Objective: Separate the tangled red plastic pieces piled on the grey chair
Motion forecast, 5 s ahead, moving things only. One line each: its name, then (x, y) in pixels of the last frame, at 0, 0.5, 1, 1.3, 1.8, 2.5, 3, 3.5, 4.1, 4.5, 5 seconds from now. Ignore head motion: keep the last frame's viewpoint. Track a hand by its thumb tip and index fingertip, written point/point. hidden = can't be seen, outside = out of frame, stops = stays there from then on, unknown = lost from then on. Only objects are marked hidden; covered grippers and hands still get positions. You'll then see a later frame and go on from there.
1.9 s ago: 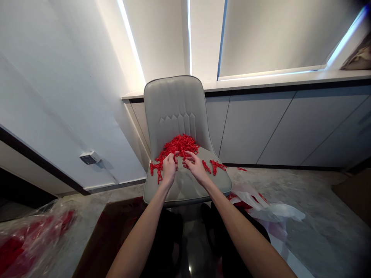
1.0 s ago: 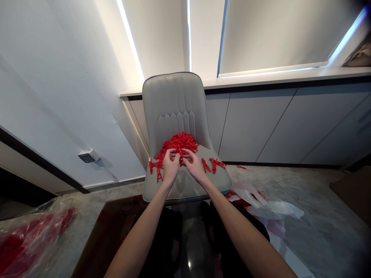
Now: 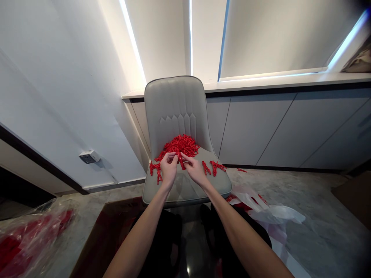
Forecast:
left hand: (178, 155)/(177, 154) (180, 155)/(178, 154) (180, 156)/(178, 154) (180, 157)/(178, 155) (179, 156)/(177, 153) (180, 156)/(178, 153) (179, 156)/(179, 155) (179, 156)/(179, 154) (183, 154)/(184, 154) (184, 155)/(186, 156) (176, 152)/(180, 152)
right hand: (184, 162)/(179, 152) (182, 160)/(180, 152) (183, 161)/(180, 152) (183, 162)/(180, 153) (183, 161)/(180, 152) (184, 161)/(181, 152) (183, 162)/(180, 153) (183, 162)/(180, 152) (182, 159)/(179, 160) (181, 161)/(182, 166) (178, 162)/(178, 163)

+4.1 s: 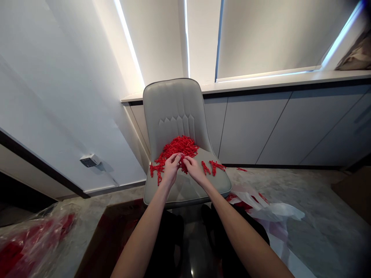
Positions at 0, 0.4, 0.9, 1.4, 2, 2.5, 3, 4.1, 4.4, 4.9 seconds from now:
left hand: (182, 156)/(183, 156) (183, 156)/(185, 157) (176, 153)/(180, 153) (179, 153)/(185, 153) (172, 153)/(175, 153) (174, 153)/(177, 152) (172, 153)/(176, 153) (170, 155)/(174, 155) (172, 156)/(175, 155) (181, 156)/(185, 157)
right hand: (182, 160)/(179, 161) (181, 162)/(182, 167) (178, 163)/(177, 164) (179, 163)/(181, 168) (177, 169)/(180, 175) (180, 168)/(182, 172) (184, 165)/(186, 171) (183, 165)/(186, 169) (183, 167)/(187, 170) (178, 164)/(179, 172)

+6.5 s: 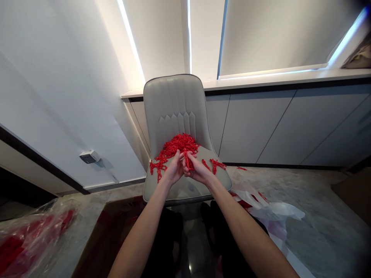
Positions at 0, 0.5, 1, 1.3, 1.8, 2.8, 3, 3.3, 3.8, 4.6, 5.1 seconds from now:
left hand: (182, 150)/(191, 155) (180, 151)/(181, 154) (175, 151)/(174, 155) (175, 151)/(174, 154) (175, 150)/(174, 154) (176, 151)/(175, 153) (175, 151)/(174, 153) (177, 151)/(176, 152) (177, 151)/(176, 152) (183, 154)/(182, 155) (179, 156)/(181, 158)
right hand: (185, 152)/(183, 166) (187, 153)/(179, 164) (183, 162)/(184, 171) (185, 159)/(186, 168) (184, 158)/(184, 167) (185, 157)/(186, 166) (183, 159)/(184, 168) (182, 161)/(180, 167) (182, 163)/(181, 169) (182, 159)/(184, 168) (186, 161)/(185, 164)

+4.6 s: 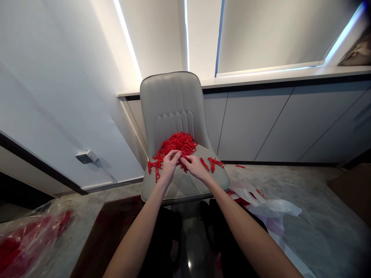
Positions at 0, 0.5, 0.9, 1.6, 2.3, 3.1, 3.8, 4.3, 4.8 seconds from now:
bundle of red plastic pieces: (181, 161) (180, 162) (180, 177) stops
small bunch of red plastic pieces: (204, 164) (204, 164) (204, 164) (204, 164) (198, 159) (184, 160) (182, 160) (185, 155) (191, 148)
left hand: (181, 153)/(181, 154) (177, 155)/(179, 157) (186, 169)/(186, 171) (178, 165)/(177, 162) (166, 170)/(165, 169) (180, 170)/(180, 170) (174, 173)/(169, 172) (172, 174)/(171, 173) unknown
right hand: (180, 157)/(182, 166) (184, 160)/(183, 163) (189, 166)/(189, 169) (184, 168)/(186, 171) (199, 162)/(199, 162) (188, 162)/(185, 158) (187, 163)/(185, 157) (187, 158)/(187, 156) (189, 150)/(189, 148)

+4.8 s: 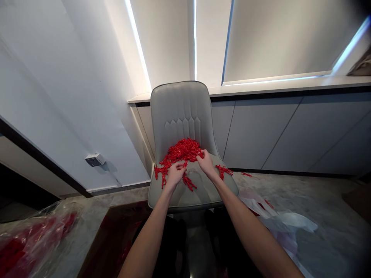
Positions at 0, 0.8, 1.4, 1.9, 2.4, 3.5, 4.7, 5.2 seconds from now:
small bunch of red plastic pieces: (201, 155) (201, 159) (195, 159) (198, 157) (197, 159) stops
right hand: (197, 157)/(197, 154) (193, 159)/(195, 160) (187, 158)/(189, 161) (191, 155)/(190, 156) (189, 157)/(191, 159) (190, 159)/(189, 159) stops

